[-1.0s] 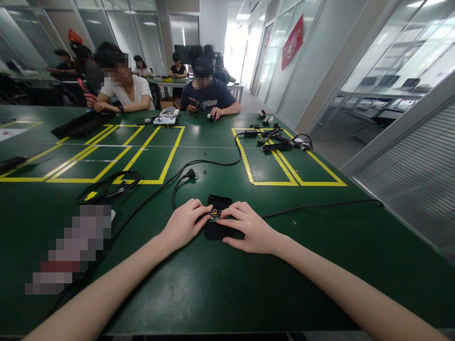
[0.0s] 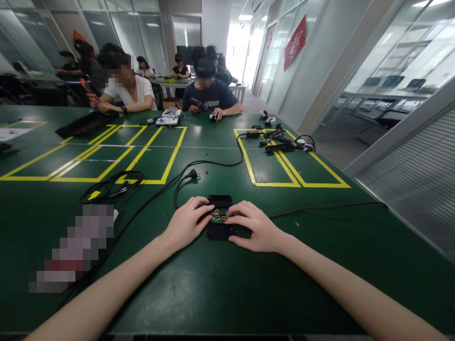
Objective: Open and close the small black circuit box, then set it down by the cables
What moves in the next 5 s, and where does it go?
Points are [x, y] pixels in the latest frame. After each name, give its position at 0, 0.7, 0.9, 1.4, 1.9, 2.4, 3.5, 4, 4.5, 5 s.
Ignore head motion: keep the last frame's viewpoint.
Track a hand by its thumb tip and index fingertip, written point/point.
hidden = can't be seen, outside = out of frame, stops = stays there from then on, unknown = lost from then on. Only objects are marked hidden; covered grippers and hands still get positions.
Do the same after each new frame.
circuit board with black power cord: [220, 216] [221, 215] [221, 215] [220, 226] stops
deep black box shell: [220, 201] [220, 201] [220, 201] [220, 201] [220, 201] [220, 201] [220, 201] [222, 208] stops
left hand: [209, 215]/[215, 208] [209, 213]/[212, 209] [210, 213]/[210, 213] [216, 248]/[215, 221] [213, 233]/[214, 219] [202, 223]/[207, 222] [204, 222]/[203, 229] [210, 221]/[210, 213] [213, 235]/[215, 216] [212, 235]/[213, 219]
right hand: [228, 238]/[225, 226] [234, 221]/[230, 216] [236, 216]/[233, 215] [238, 226]/[233, 226] [237, 224]/[235, 224] [238, 221]/[234, 220] [237, 222]/[238, 226] [234, 217]/[227, 215] [236, 216]/[228, 210] [235, 214]/[227, 204]

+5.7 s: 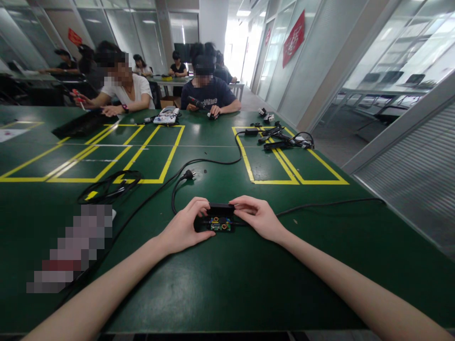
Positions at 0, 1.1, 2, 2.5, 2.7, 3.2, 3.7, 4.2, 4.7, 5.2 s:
deep black box shell: [221, 210] [221, 213] [219, 220] [221, 222] [218, 220] [216, 223] [220, 223] [220, 226] [224, 228] [221, 226]
left hand: [212, 233]/[211, 213] [211, 232]/[211, 213] [217, 228]/[218, 215] [220, 230]/[220, 217] [220, 225]/[219, 217] [220, 229]/[217, 222] [221, 230]/[215, 223] [220, 237]/[226, 214] [209, 234]/[217, 223] [224, 232]/[219, 220]
right hand: [232, 213]/[227, 206] [233, 215]/[227, 213] [225, 227]/[218, 215] [224, 230]/[218, 216] [228, 230]/[217, 220] [230, 234]/[217, 222] [227, 230]/[224, 220] [229, 226]/[223, 216] [224, 237]/[221, 221] [226, 233]/[221, 221]

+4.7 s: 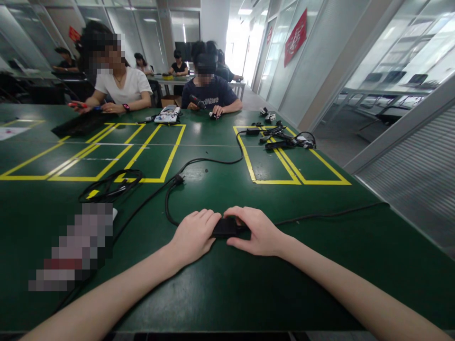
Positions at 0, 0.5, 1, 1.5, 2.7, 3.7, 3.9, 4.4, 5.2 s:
deep black box shell: [225, 228] [222, 226] [223, 228] [229, 237] [311, 177] [310, 177] [310, 176] [312, 175] [319, 176]
flat black box cover: [225, 227] [222, 224] [223, 226] [229, 234] [310, 174] [309, 175] [310, 174] [311, 172] [311, 176]
left hand: [210, 233]/[218, 222] [225, 232]/[220, 220] [226, 236]/[221, 222] [229, 243]/[226, 227] [211, 224]/[216, 216] [212, 225]/[217, 219] stops
right hand: [225, 236]/[223, 221] [228, 233]/[222, 220] [227, 235]/[222, 224] [233, 246]/[232, 232] [303, 180]/[310, 177] [304, 180]/[310, 176] [307, 178]/[312, 174] [310, 176]/[317, 173] [309, 176]/[324, 169]

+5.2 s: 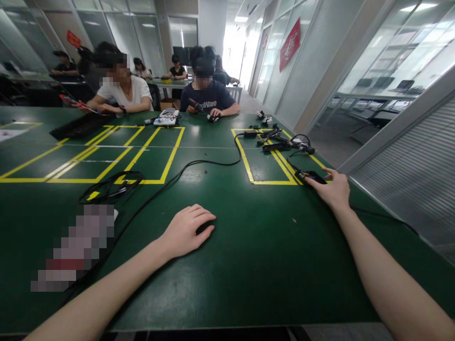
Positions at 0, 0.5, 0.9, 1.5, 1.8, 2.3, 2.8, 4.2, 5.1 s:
circuit board with black power cord: [316, 178] [321, 177] [293, 186] [242, 202] [226, 236] [225, 227] [224, 227] [221, 220] [222, 218]
deep black box shell: [315, 177] [321, 179] [297, 187] [247, 202] [230, 233] [219, 216] [221, 211] [221, 207] [221, 202]
flat black box cover: [307, 177] [308, 180] [285, 191] [238, 212] [229, 252] [229, 252] [227, 248] [227, 235] [221, 234]
left hand: [212, 226]/[216, 222] [213, 227]/[216, 223] [212, 226]/[216, 223] [214, 225]/[221, 215] [223, 246]/[227, 227] [220, 239]/[226, 210] [215, 228]/[221, 223] [214, 221]/[217, 217] [213, 216]/[216, 213]

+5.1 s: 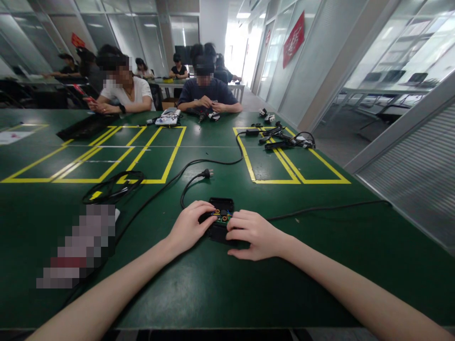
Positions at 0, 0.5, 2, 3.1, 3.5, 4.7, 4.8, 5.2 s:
circuit board with black power cord: [223, 218] [223, 214] [226, 226] [224, 224] stops
left hand: [214, 216]/[217, 213] [215, 214]/[217, 211] [208, 225]/[213, 226] [207, 225]/[211, 225] [207, 224]/[211, 225] [209, 225]/[213, 228] [209, 220]/[213, 223] [216, 227]/[217, 207]
right hand: [227, 252]/[229, 243] [233, 221]/[232, 218] [241, 221]/[242, 224] [236, 221]/[236, 221] [236, 220]/[235, 220] [235, 230]/[236, 227] [236, 230]/[234, 226] [239, 204]/[228, 197]

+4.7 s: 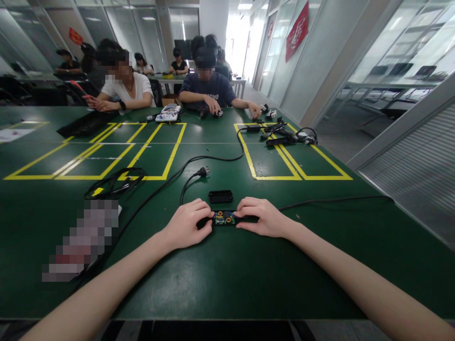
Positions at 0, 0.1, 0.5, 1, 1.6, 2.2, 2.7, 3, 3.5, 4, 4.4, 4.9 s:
deep black box shell: [220, 196] [220, 196] [223, 199] [224, 205] [225, 204] [225, 205] [225, 207] [225, 207] [226, 217] [225, 214] [224, 214] [220, 218]
left hand: [210, 220]/[213, 224] [210, 216]/[214, 219] [217, 222]/[218, 203] [216, 226]/[216, 210] [215, 228]/[210, 205] [215, 228]/[217, 195] [214, 227]/[218, 199] [214, 228]/[218, 204] [216, 228]/[217, 214] [219, 221]/[217, 212] [219, 217]/[222, 209] [225, 231]/[226, 208]
right hand: [236, 225]/[237, 222] [236, 225]/[235, 221] [239, 200]/[228, 192] [236, 207]/[231, 203] [237, 206]/[232, 200] [237, 206]/[232, 200] [237, 205]/[231, 201] [238, 202]/[231, 203] [240, 201]/[231, 205] [234, 224]/[229, 213] [231, 221]/[224, 212] [231, 226]/[224, 221]

